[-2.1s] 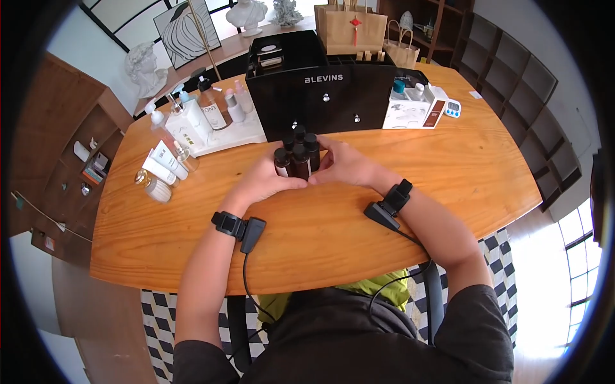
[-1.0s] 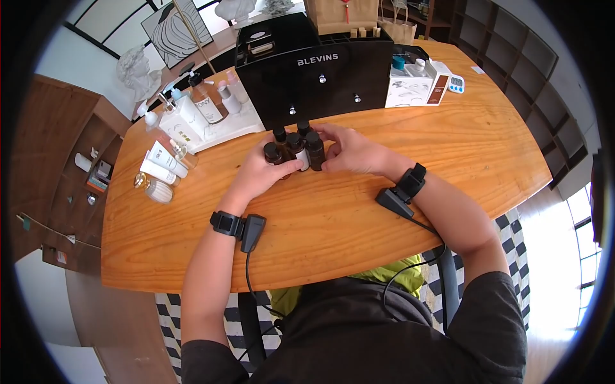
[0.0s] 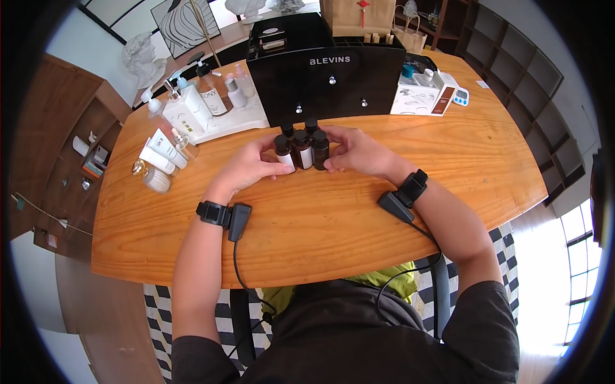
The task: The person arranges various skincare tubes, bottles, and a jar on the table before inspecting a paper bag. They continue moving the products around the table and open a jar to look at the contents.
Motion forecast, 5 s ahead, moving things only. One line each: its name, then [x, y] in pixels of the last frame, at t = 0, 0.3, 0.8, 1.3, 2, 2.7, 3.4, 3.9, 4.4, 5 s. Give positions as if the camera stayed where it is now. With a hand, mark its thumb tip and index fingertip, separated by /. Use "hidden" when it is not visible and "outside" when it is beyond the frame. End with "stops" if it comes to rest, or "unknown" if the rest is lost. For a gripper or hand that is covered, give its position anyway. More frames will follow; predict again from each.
left hand: [292, 168]/[291, 145] [293, 170]/[290, 153] [304, 172]/[299, 153] [308, 178]/[301, 155] [308, 177]/[302, 156] [309, 178]/[302, 161] unknown
right hand: [327, 164]/[312, 130] [326, 167]/[310, 132] [326, 169]/[311, 134] [323, 176]/[308, 146] [322, 177]/[309, 145] [323, 175]/[309, 140] [322, 175]/[309, 141] stops

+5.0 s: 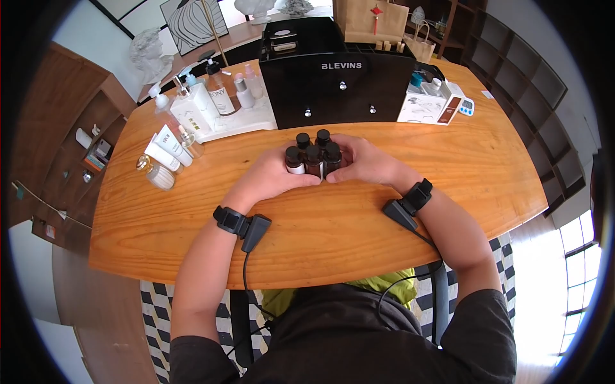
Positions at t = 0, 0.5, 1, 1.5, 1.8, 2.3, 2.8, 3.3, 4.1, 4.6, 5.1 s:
white bottle with silver cap: [244, 92] [244, 92] [244, 92] [245, 90] [245, 95] [303, 128] [313, 134] stops
left hand: [317, 182]/[310, 162] [295, 187]/[292, 141] [244, 94]/[238, 83] [248, 86]/[239, 81] [246, 91]/[233, 89] [302, 120]/[293, 115] [314, 124]/[311, 122] [259, 106]/[260, 106] [256, 72]/[248, 68] [255, 72]/[250, 71] [251, 73]/[248, 76]
right hand: [328, 179]/[317, 149] [345, 171]/[329, 142] [346, 156]/[335, 143] [347, 152]/[336, 145] [346, 150]/[337, 145] [345, 151]/[336, 147] [344, 154]/[335, 148] [342, 152]/[334, 148] stops

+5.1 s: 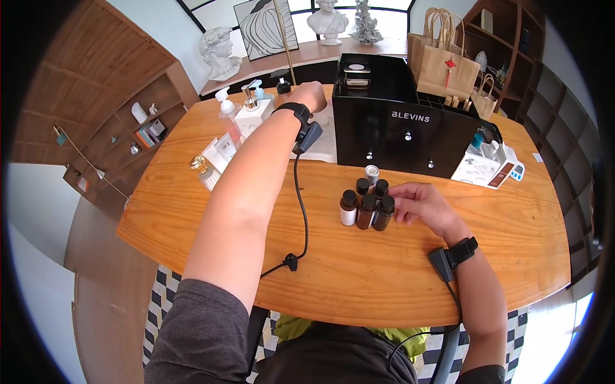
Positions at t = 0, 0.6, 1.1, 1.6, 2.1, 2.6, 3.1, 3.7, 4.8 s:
small frosted spray bottle with pink nozzle: hidden hidden [325, 151] [357, 165] stops
small frosted bottle with round pink cap: hidden hidden [302, 149] [343, 169] [330, 173] stops
small frosted bottle with round pink cap: [326, 114] [326, 114] hidden hidden hidden hidden hidden [330, 111] [304, 163]
left hand: [320, 101]/[317, 102] [315, 97]/[312, 95] [312, 123]/[310, 125] [356, 147]/[355, 145] [363, 155]/[359, 147] [362, 154]/[359, 141] [314, 130]/[299, 148] [333, 117]/[322, 105] [308, 168]/[303, 162]
right hand: [396, 201]/[389, 196] [397, 202]/[389, 197] [396, 201]/[389, 196] [395, 202]/[390, 197] [395, 202]/[390, 197] [395, 202]/[389, 197] [396, 201]/[389, 196] [397, 199]/[390, 196] [382, 154]/[383, 149]

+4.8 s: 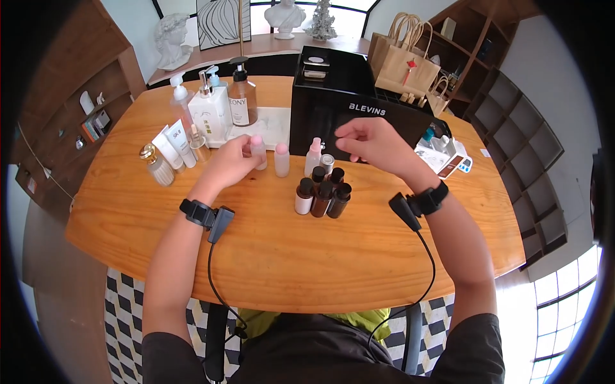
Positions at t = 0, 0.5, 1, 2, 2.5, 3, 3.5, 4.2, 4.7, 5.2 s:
small frosted spray bottle with pink nozzle: [313, 157] [319, 154] [348, 156] [336, 151] stops
small frosted bottle with round pink cap: [282, 159] [282, 159] [311, 157] [326, 151] [325, 150] [370, 162] [353, 157] [352, 151] [349, 151] [341, 151]
small frosted bottle with round pink cap: [258, 152] [269, 158] [296, 156] [301, 151] [300, 149] [301, 150] [302, 150] [306, 148] stops
left hand: [261, 157]/[256, 151] [275, 174]/[273, 155] [305, 171]/[298, 163] [301, 165]/[293, 154] [299, 162]/[290, 153] [301, 163]/[292, 156] [300, 162]/[293, 156] [300, 162]/[293, 158] [302, 159]/[298, 157] [305, 161]/[299, 155]
right hand: [340, 143]/[340, 139] [322, 146]/[324, 139] [354, 146]/[356, 142] [335, 144]/[334, 135] [329, 144]/[334, 139] [376, 154]/[378, 152] [357, 151]/[360, 146] [350, 164]/[356, 164] [344, 167]/[349, 166] [333, 170]/[355, 169]

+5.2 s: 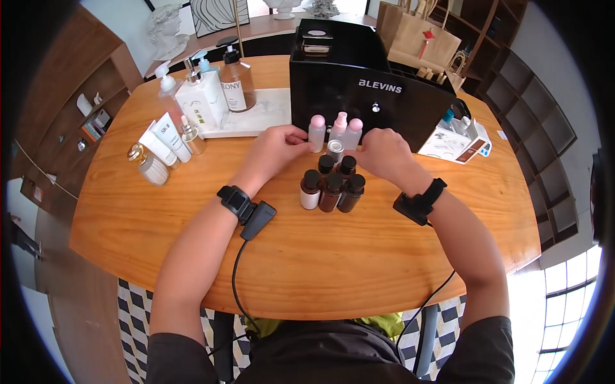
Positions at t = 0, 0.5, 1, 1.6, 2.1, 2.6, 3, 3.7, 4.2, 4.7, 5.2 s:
left hand: [311, 148]/[304, 141] [313, 146]/[307, 140] [314, 147]/[307, 139] [315, 150]/[307, 140] [314, 149]/[305, 141] [313, 149]/[305, 141] [312, 148]/[305, 142] [313, 149]/[305, 144] [315, 146]/[309, 144] [291, 156]/[292, 145] [336, 214]/[320, 189]
right hand: [344, 156]/[368, 154] [342, 155]/[365, 154] [339, 155]/[356, 158] [339, 157]/[361, 158] [335, 144]/[367, 154] [337, 145]/[370, 154] [342, 146]/[373, 156] [342, 152]/[372, 158] [359, 172]/[373, 187] [371, 203]/[370, 184] [340, 218]/[354, 173]

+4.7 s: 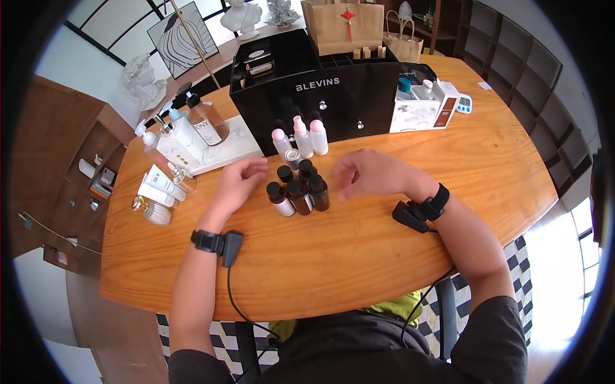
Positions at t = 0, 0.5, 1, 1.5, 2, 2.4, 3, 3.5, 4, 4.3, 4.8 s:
bunch of small brown bottles with black caps: [299, 191] [298, 189] [293, 171] stops
white bottle with silver cap: [293, 159] [293, 159] [288, 146] stops
left hand: [263, 172]/[263, 162] [305, 215]/[289, 196] [298, 193]/[284, 182] [292, 197]/[279, 177] [293, 195]/[267, 153] [302, 195]/[275, 148] [303, 199]/[288, 154] [291, 191]/[278, 182] [293, 191]/[279, 186] [295, 194]/[281, 188] [294, 193]/[274, 181]
right hand: [340, 197]/[340, 178] [312, 218]/[320, 172] [303, 197]/[314, 161] [308, 196]/[316, 154] [318, 185]/[337, 146] [312, 195]/[327, 139] [310, 194]/[322, 139] [313, 202]/[315, 176] [308, 198]/[315, 178] [309, 196]/[318, 177] [309, 194]/[323, 179]

